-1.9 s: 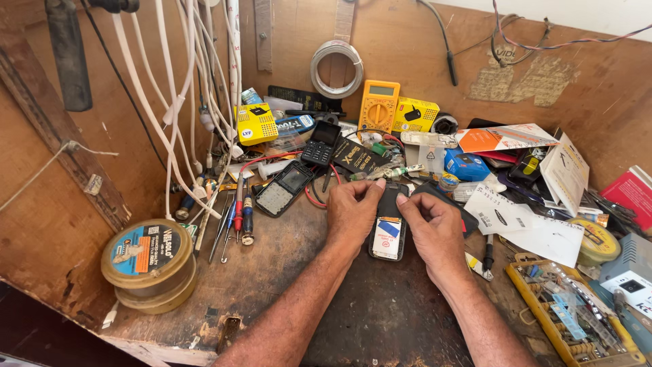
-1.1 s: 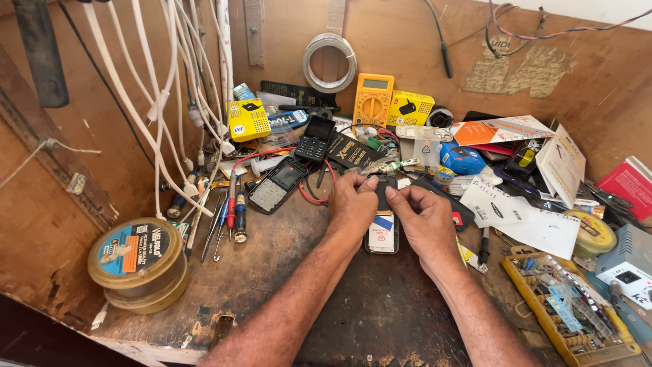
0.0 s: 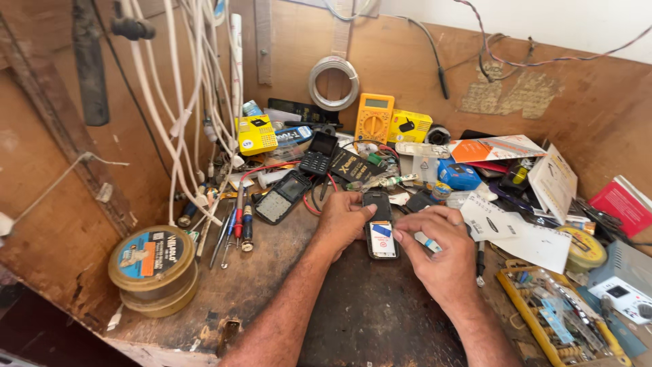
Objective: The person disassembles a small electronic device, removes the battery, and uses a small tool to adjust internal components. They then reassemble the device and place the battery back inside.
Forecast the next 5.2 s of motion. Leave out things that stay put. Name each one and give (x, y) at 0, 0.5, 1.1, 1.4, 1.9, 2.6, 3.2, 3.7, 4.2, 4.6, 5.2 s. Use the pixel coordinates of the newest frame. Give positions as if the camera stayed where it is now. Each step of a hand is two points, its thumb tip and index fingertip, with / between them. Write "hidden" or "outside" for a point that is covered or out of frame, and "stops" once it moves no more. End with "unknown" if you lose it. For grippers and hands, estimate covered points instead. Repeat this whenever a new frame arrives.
black mobile phone body: (379, 225) (379, 226) (381, 227) (384, 231) (386, 234) (382, 230) (375, 219) (388, 217) (372, 244) (381, 240) (368, 229)
left hand: (376, 207)/(379, 205) (376, 209)/(377, 205) (376, 208)/(379, 206) (375, 203)/(381, 206) (371, 196)/(384, 207) (377, 208)/(377, 202) (363, 199)/(355, 191) (356, 182)/(339, 171) (361, 186)/(358, 187) (378, 226)/(378, 210) (376, 241)/(362, 210)
right hand: (397, 234)/(400, 225) (383, 258)/(386, 242) (388, 246)/(390, 233) (397, 230)/(400, 223) (400, 211)/(402, 203) (407, 216)/(408, 210) (382, 237)/(398, 211) (388, 237)/(407, 203) (380, 260)/(383, 221) (400, 246)/(398, 214) (412, 245)/(395, 230)

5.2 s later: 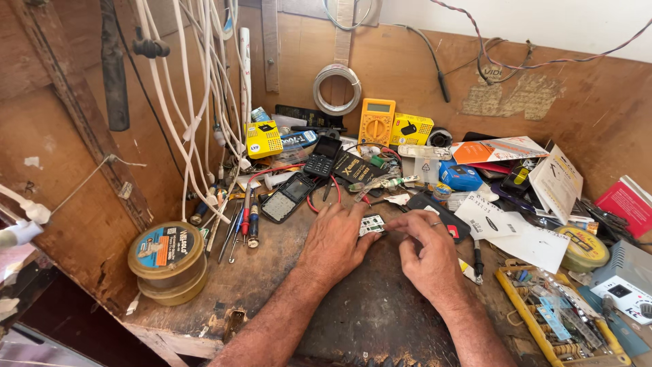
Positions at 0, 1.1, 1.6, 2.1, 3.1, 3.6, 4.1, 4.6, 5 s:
black mobile phone body: (368, 225) (375, 229) (384, 224) (382, 224) (373, 228) (373, 228) (373, 228) (369, 225) (367, 223)
black phone front cover with keypad: (287, 198) (287, 198) (287, 198) (287, 198) (287, 198) (303, 181) (379, 180) (384, 191) (422, 180)
left hand: (374, 236)/(362, 206) (373, 236)/(381, 216) (369, 241)/(383, 232) (369, 241)/(384, 231) (304, 205)/(287, 170) (309, 198)/(284, 169) (385, 203)/(360, 169) (389, 215)/(374, 184) (379, 234)/(361, 194)
right hand: (410, 241)/(392, 225) (410, 242)/(395, 229) (422, 235)/(411, 221) (419, 236)/(408, 223) (417, 234)/(408, 221) (418, 233)/(408, 220) (397, 222)/(393, 207) (385, 235)/(388, 209) (413, 212)/(425, 193)

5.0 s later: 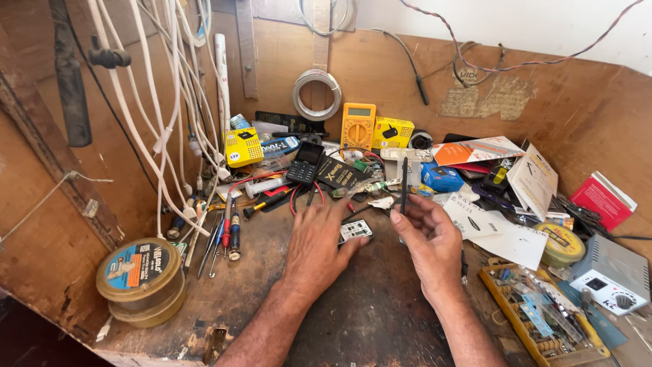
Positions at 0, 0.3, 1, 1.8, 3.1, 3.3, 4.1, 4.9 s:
black mobile phone body: (349, 232) (353, 237) (344, 237) (344, 237) (330, 245) (335, 241) (342, 238) (362, 209)
black phone front cover with keypad: (403, 186) (405, 190) (408, 193) (363, 223) (316, 245) (321, 242) (318, 241) (363, 200)
left hand: (364, 241)/(343, 202) (348, 248)/(352, 205) (405, 295)/(383, 265) (407, 297)/(387, 271) (384, 279)/(373, 281) (382, 274)/(367, 275) (308, 227)/(307, 225) (354, 213)/(353, 196)
right hand: (396, 217)/(408, 198) (394, 219)/(407, 200) (392, 221)/(406, 202) (376, 248)/(379, 215) (359, 253)/(350, 225) (361, 254)/(349, 225) (348, 252)/(351, 224) (386, 217)/(383, 207)

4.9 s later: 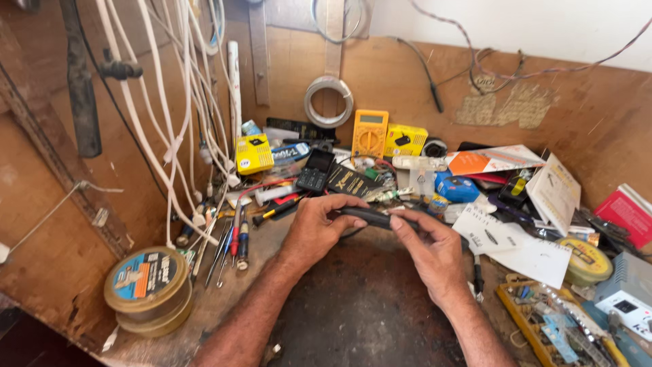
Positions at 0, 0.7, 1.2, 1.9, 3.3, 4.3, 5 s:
black mobile phone body: (371, 218) (376, 224) (380, 229) (386, 229) (385, 234) (383, 225) (386, 228)
black phone front cover with keypad: (371, 214) (377, 219) (381, 224) (389, 225) (385, 230) (383, 221) (387, 223)
left hand: (362, 222)/(362, 204) (365, 231)/(365, 211) (366, 230)/(370, 213) (368, 233)/(384, 213) (369, 237)/(378, 221) (355, 228)/(366, 211) (351, 223)/(362, 210)
right hand: (395, 226)/(393, 215) (393, 229)/(396, 214) (387, 234)/(390, 218) (387, 234)/(397, 218) (387, 239)/(394, 225) (394, 229)/(402, 213) (397, 231)/(402, 218)

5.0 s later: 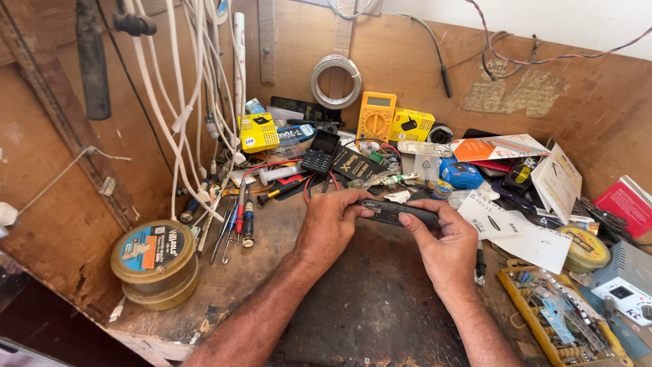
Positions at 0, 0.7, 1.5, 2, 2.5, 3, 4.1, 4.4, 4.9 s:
black mobile phone body: (395, 214) (394, 218) (397, 217) (397, 206) (393, 215) (391, 220) (382, 212) (377, 202) (296, 180)
black phone front cover with keypad: (395, 209) (394, 213) (399, 212) (397, 202) (393, 211) (391, 217) (383, 203) hidden hidden
left hand: (358, 208)/(370, 195) (358, 213)/(378, 195) (371, 208)/(376, 195) (381, 213)/(382, 192) (370, 216)/(382, 202) (367, 225)/(383, 213) (374, 209)/(373, 194) (373, 193)/(366, 184) (289, 158)/(296, 152)
right hand: (405, 217)/(410, 204) (396, 222)/(405, 213) (395, 219)/(406, 207) (401, 218)/(411, 203) (400, 218)/(406, 208) (395, 227)/(399, 219) (398, 216)/(408, 206) (397, 213)/(401, 213) (386, 220)/(391, 218)

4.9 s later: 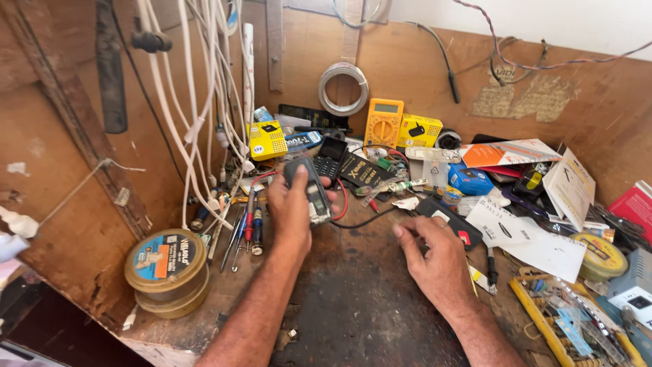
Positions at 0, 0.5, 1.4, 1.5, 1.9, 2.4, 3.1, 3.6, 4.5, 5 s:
black mobile phone body: (309, 190) (303, 195) (355, 229) (364, 237) (370, 248) (350, 216) (373, 223) (375, 229) (373, 229) (378, 229)
left hand: (302, 168)/(309, 162) (294, 174)/(297, 169) (364, 202)/(369, 203) (379, 214)/(384, 211) (390, 231)/(397, 224) (344, 187)/(340, 179) (371, 209)/(372, 206) (377, 226)/(380, 216) stops
right hand: (399, 230)/(404, 228) (340, 224)/(343, 214) (428, 192)/(427, 200) (417, 195)/(415, 202) (396, 204)/(390, 209) (387, 207)/(380, 213) (401, 208)/(403, 211) (393, 208)/(389, 210) (385, 210)/(381, 208) (406, 208)/(405, 205)

